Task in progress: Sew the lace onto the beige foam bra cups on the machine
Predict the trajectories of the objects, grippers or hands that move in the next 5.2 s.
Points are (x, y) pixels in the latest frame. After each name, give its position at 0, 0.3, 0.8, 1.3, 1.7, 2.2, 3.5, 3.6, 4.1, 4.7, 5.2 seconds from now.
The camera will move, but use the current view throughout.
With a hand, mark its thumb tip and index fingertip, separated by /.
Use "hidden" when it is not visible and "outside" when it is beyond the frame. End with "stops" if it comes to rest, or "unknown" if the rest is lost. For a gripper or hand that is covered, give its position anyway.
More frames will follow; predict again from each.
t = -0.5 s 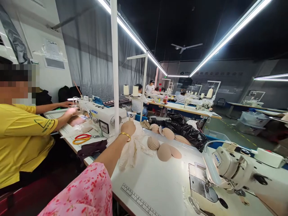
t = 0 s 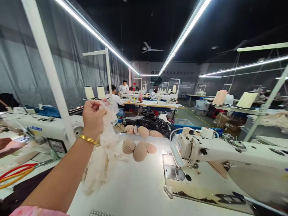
cream lace piece: (108, 117) (123, 143) (157, 202) (157, 207) (166, 184) (168, 193) (160, 194) (164, 197) (165, 201) (158, 175) (169, 173)
cream lace piece: (107, 133) (120, 156) (151, 210) (149, 214) (135, 184) (123, 159) stops
beige foam bra cup: (140, 151) (140, 151) (140, 151) (140, 151) (140, 151) (140, 151) (152, 172) (153, 184) (162, 185) (155, 175) (168, 170)
black thread snips: hidden hidden (208, 184) (174, 192) (204, 193) (227, 200) stops

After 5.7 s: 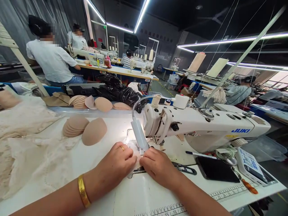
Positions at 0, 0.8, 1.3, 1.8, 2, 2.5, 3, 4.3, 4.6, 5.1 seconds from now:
cream lace piece: (134, 157) (134, 152) (133, 141) (132, 137) (130, 135) (128, 166) outside (127, 215) (135, 194) (143, 188)
beige foam bra cup: (134, 152) (133, 145) (131, 137) (131, 136) (130, 134) (130, 165) outside (131, 201) (139, 168) (141, 162)
left hand: (128, 158)/(128, 168) (132, 149)/(134, 158) (134, 147)/(136, 152) unknown
right hand: (146, 159)/(145, 167) (145, 157)/(142, 158) (147, 157)/(143, 158) (148, 157)/(144, 159) (147, 156)/(143, 156) (133, 164)/(135, 153) (130, 199)/(127, 171) (143, 187)/(140, 177) (150, 155)/(142, 160) (151, 155)/(143, 157)

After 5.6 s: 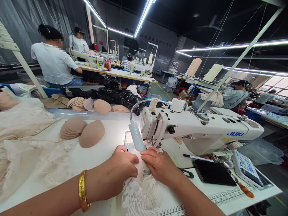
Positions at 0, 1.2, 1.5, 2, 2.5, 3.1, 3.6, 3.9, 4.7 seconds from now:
cream lace piece: (140, 192) (137, 167) (138, 168) (137, 170) (135, 155) (137, 155) (136, 154) (136, 153) (133, 150)
beige foam bra cup: (137, 165) (133, 151) (133, 151) (134, 156) (132, 153) (136, 158) (135, 156) (135, 156) (132, 151)
right hand: (149, 159)/(140, 160) (155, 151)/(149, 151) (155, 151)/(148, 150) (151, 157)/(145, 155) (149, 156)/(147, 162) (156, 155)/(153, 161) (144, 162)/(140, 153) (142, 164)/(140, 150) (150, 154)/(150, 155)

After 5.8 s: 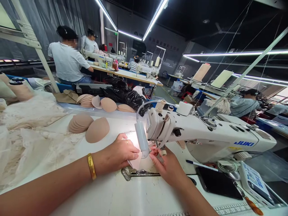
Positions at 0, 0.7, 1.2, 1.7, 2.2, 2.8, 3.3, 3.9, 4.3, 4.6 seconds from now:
cream lace piece: (136, 149) (133, 144) (132, 137) (126, 136) stops
cream lace piece: (65, 150) (65, 150) (65, 150) (43, 184) (48, 189) outside outside outside outside (97, 214)
beige foam bra cup: (136, 152) (136, 147) (135, 137) stops
left hand: (127, 156)/(132, 161) (136, 165)/(131, 169) (135, 152)/(133, 157) (70, 161)/(78, 150) (55, 168)/(66, 173) (101, 204)/(104, 193) (106, 212)/(97, 205) outside/(98, 193) (102, 191)/(105, 181) (82, 132)/(89, 125)
right hand: (153, 155)/(151, 153) (149, 165)/(144, 170) (149, 157)/(143, 155) (147, 162)/(143, 160) (123, 190)/(119, 191) outside/(110, 180) (114, 199)/(123, 189) (121, 189)/(127, 188) (121, 183)/(125, 187) (124, 169)/(125, 173)

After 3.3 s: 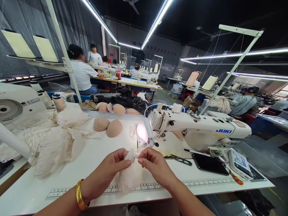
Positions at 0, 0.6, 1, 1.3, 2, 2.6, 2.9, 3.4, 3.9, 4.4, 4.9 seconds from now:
cream lace piece: (129, 172) (132, 170) (125, 174) (127, 169) (129, 167) (130, 170) (129, 175) (128, 175) (130, 147) (141, 147) (143, 146)
beige foam bra cup: (103, 123) (103, 123) (103, 123) (103, 124) (102, 124) (126, 150) (128, 159) (132, 171) (133, 153) (140, 151) (142, 150)
left hand: (135, 160)/(128, 163) (133, 163)/(127, 157) (130, 156)/(128, 155) (106, 129)/(110, 124) (107, 121)/(105, 124) (121, 150)/(113, 152) (127, 156)/(123, 152) (135, 173)/(132, 160) (133, 161)/(130, 163) (136, 148)/(137, 154) (142, 148)/(140, 154)
right hand: (137, 158)/(140, 158) (142, 148)/(144, 153) (140, 151)/(141, 158) (139, 149)/(139, 154) (141, 146)/(142, 154) (147, 142)/(142, 149) (138, 153)/(141, 155) (146, 160)/(143, 164) (144, 151)/(139, 156) (152, 150)/(145, 153) (153, 151)/(146, 153)

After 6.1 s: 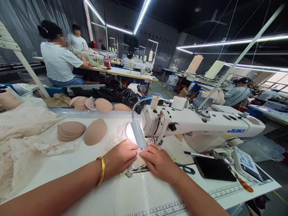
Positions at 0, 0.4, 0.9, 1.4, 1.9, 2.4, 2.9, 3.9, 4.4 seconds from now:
cream lace piece: (134, 156) (136, 151) (136, 149) (131, 164) (103, 210) outside outside (133, 197) (134, 184)
beige foam bra cup: (135, 153) (137, 149) (137, 147) (131, 161) (109, 208) outside outside (136, 164) (137, 158)
left hand: (136, 154)/(133, 163) (138, 151)/(135, 156) (137, 149)/(136, 153) (123, 165)/(132, 164) (97, 186)/(100, 179) (105, 173)/(111, 185) (112, 190)/(120, 186) (124, 188)/(121, 199) (124, 178)/(119, 181)
right hand: (147, 158)/(140, 157) (150, 156)/(141, 154) (150, 156)/(143, 155) (136, 161)/(134, 150) outside/(128, 181) outside/(135, 179) (133, 211)/(138, 174) (145, 159)/(139, 166) (150, 156)/(143, 161)

